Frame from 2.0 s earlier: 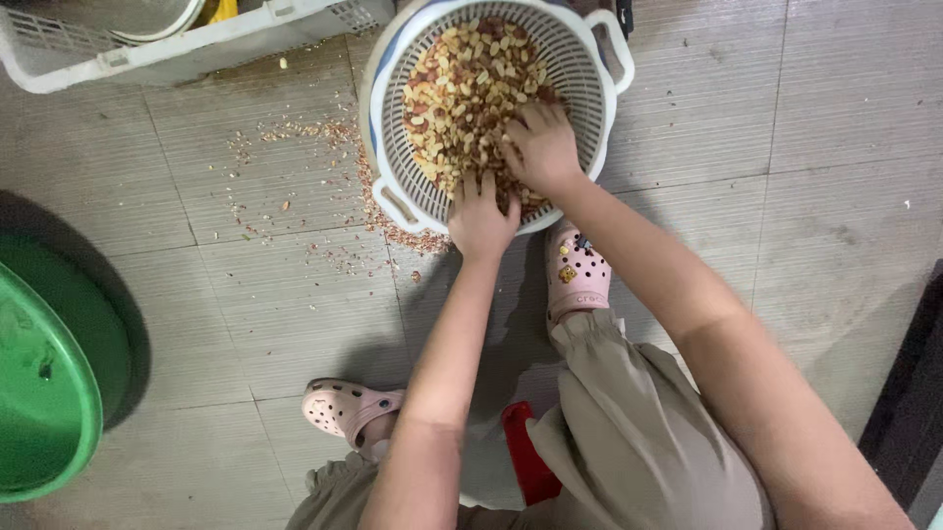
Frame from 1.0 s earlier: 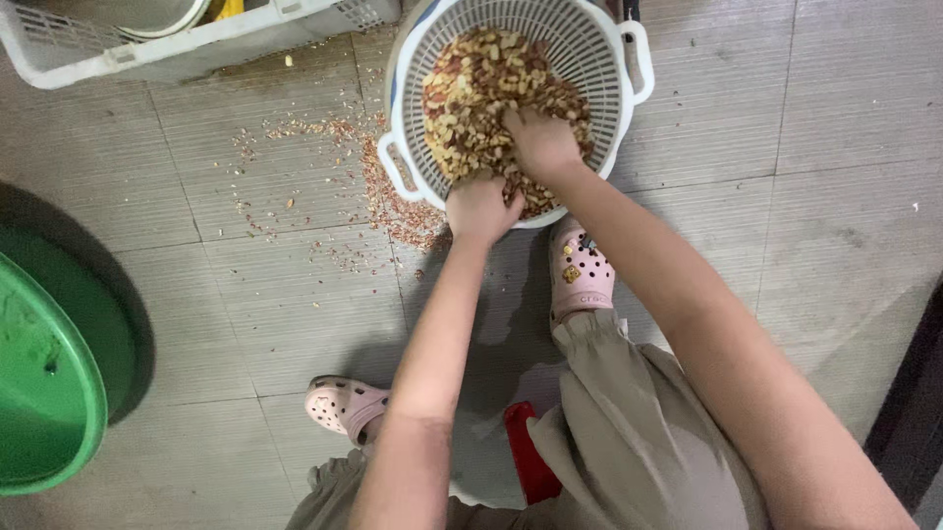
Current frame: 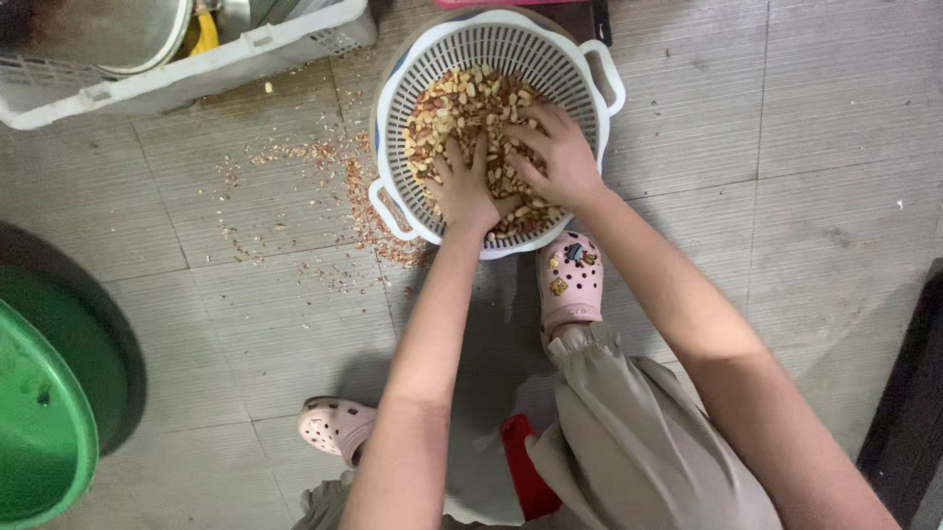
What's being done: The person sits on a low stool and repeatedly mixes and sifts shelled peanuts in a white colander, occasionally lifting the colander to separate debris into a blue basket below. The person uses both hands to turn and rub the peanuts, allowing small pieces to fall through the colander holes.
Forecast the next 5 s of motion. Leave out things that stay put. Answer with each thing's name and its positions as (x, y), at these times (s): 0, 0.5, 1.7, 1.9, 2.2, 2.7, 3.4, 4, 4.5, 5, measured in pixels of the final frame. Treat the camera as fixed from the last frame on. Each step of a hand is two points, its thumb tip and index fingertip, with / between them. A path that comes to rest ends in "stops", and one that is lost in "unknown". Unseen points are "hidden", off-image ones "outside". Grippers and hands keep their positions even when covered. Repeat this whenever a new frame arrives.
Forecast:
white plastic colander: (494, 134) (492, 135) (490, 130) (489, 128) (487, 131) (485, 133) (482, 135) (488, 149) stops
left hand: (508, 210)/(479, 143) (524, 172)/(486, 137) (508, 141)/(486, 150) (538, 181)/(517, 133) (532, 198)/(539, 148) (518, 169)/(452, 135) (493, 173)/(480, 126) (486, 141)/(475, 150) (479, 117)/(475, 115) (470, 156)/(441, 175)
right hand: (513, 160)/(510, 129) (556, 142)/(552, 128) (553, 129)/(547, 110) (557, 130)/(550, 112) (557, 140)/(551, 118) (549, 140)/(543, 119) (519, 142)/(529, 105) (504, 146)/(519, 145) (500, 130)/(503, 115) (513, 152)/(530, 126)

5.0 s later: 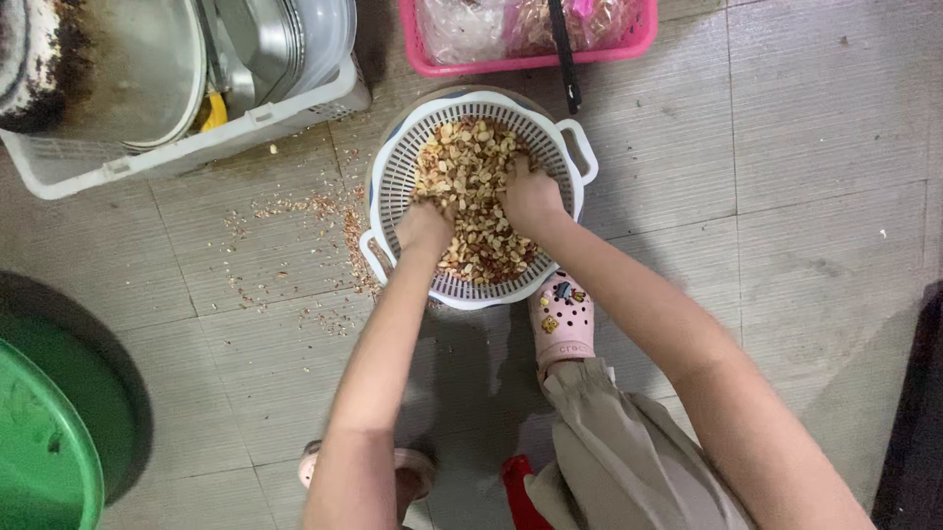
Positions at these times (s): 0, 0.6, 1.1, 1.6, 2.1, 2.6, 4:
left hand: (463, 203)/(436, 220) (455, 206)/(474, 209) (496, 224)/(478, 172) (479, 227)/(474, 217) (509, 258)/(507, 247) (494, 239)/(468, 181) (474, 238)/(464, 200)
right hand: (503, 197)/(519, 173) (503, 187)/(515, 187) (503, 227)/(492, 173) (508, 207)/(505, 189) (514, 253)/(515, 253) (506, 227)/(495, 169) (506, 225)/(499, 200)

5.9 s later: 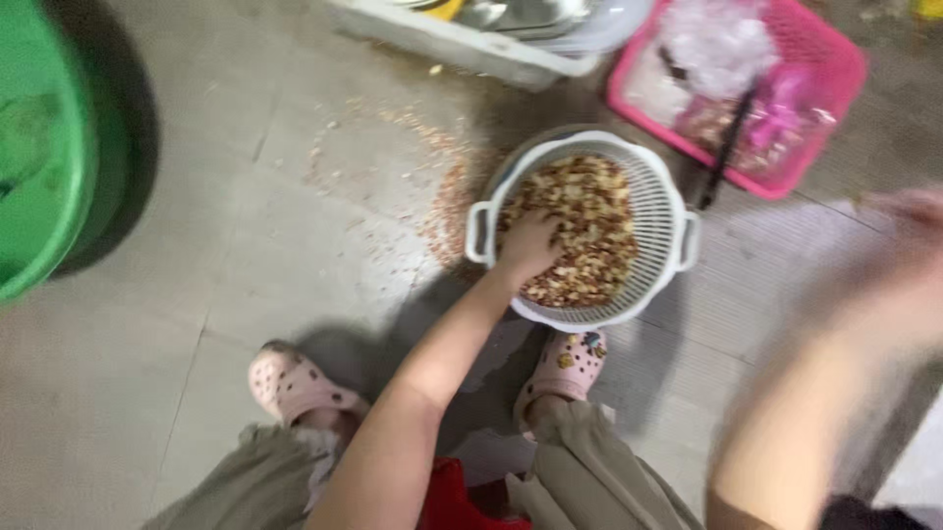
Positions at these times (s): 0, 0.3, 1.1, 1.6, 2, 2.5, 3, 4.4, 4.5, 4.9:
white plastic colander: (584, 230) (566, 242) (551, 248) (543, 248) (540, 249) (539, 257) (556, 229) (557, 231) (563, 232) (575, 236)
pile of shelled peanuts: (572, 231) (560, 241) (546, 251) (540, 248) (537, 248) (539, 254) (556, 229) (553, 220) (560, 221) (551, 221)
left hand: (563, 244)/(561, 216) (556, 258)/(555, 202) (547, 257)/(551, 211) (543, 226)/(523, 225) (524, 254)/(520, 225) (527, 214)/(508, 231) (546, 206)/(525, 182) (554, 239)/(533, 225) (557, 229)/(557, 218) (546, 296)/(570, 238)
right hand: (891, 206)/(892, 183) (563, 268)/(584, 226) (562, 266)/(585, 227) (558, 248)/(570, 248) (572, 242)/(586, 217) (570, 240)/(593, 234) (619, 194)/(622, 178) (569, 251)/(574, 233) (574, 252)/(579, 230) (633, 264)/(638, 248)

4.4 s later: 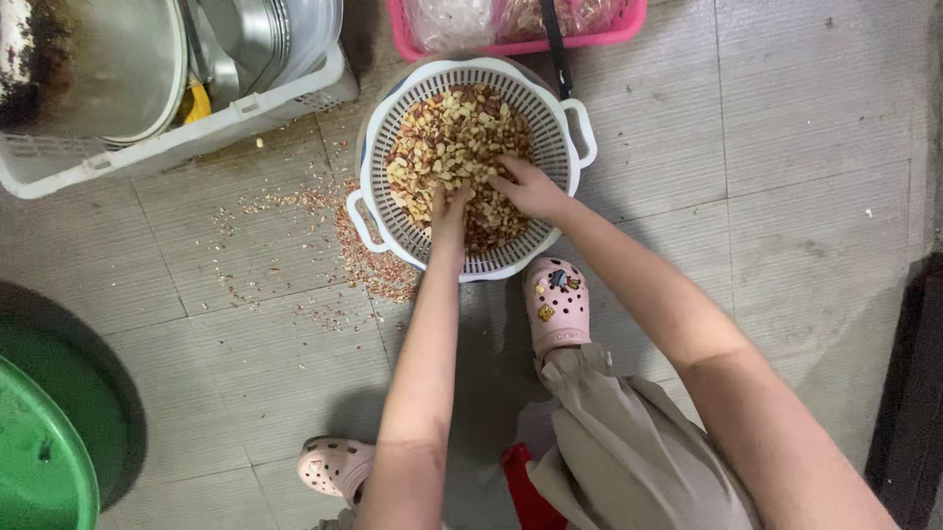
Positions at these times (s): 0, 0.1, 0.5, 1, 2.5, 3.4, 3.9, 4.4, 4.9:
pile of shelled peanuts: (460, 162) (461, 161) (461, 164) (462, 168) (467, 174) (469, 182) (469, 175) stops
left hand: (466, 181)/(450, 178) (456, 171)/(461, 158) (504, 232)/(488, 167) (519, 200)/(499, 169) (514, 220)/(513, 177) (449, 180)/(414, 201) (433, 157)/(433, 146) (449, 206)/(450, 225) (444, 202)/(463, 205)
right hand: (491, 180)/(490, 159) (493, 179)/(487, 155) (541, 156)/(533, 137) (540, 163)/(533, 142) (539, 167)/(533, 146) (498, 182)/(523, 179) (498, 150)/(495, 141) (513, 223)/(516, 214) (513, 179)/(503, 189)

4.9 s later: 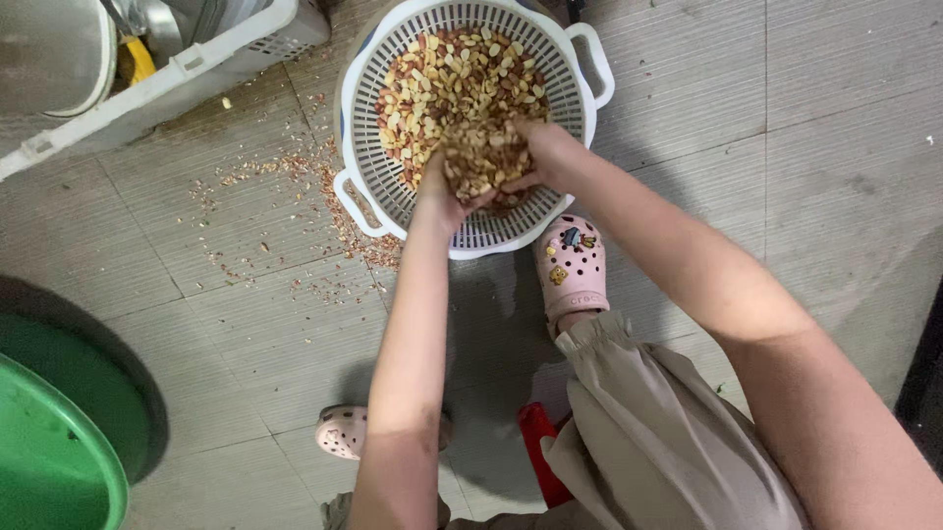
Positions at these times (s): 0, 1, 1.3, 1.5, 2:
left hand: (440, 151)/(463, 152) (487, 135)/(483, 105) (493, 144)/(491, 113) (496, 135)/(484, 124) (482, 130)/(484, 129)
right hand: (516, 118)/(506, 130) (522, 112)/(514, 102) (517, 138)/(507, 109) (527, 141)/(518, 121) (512, 129)/(523, 135)

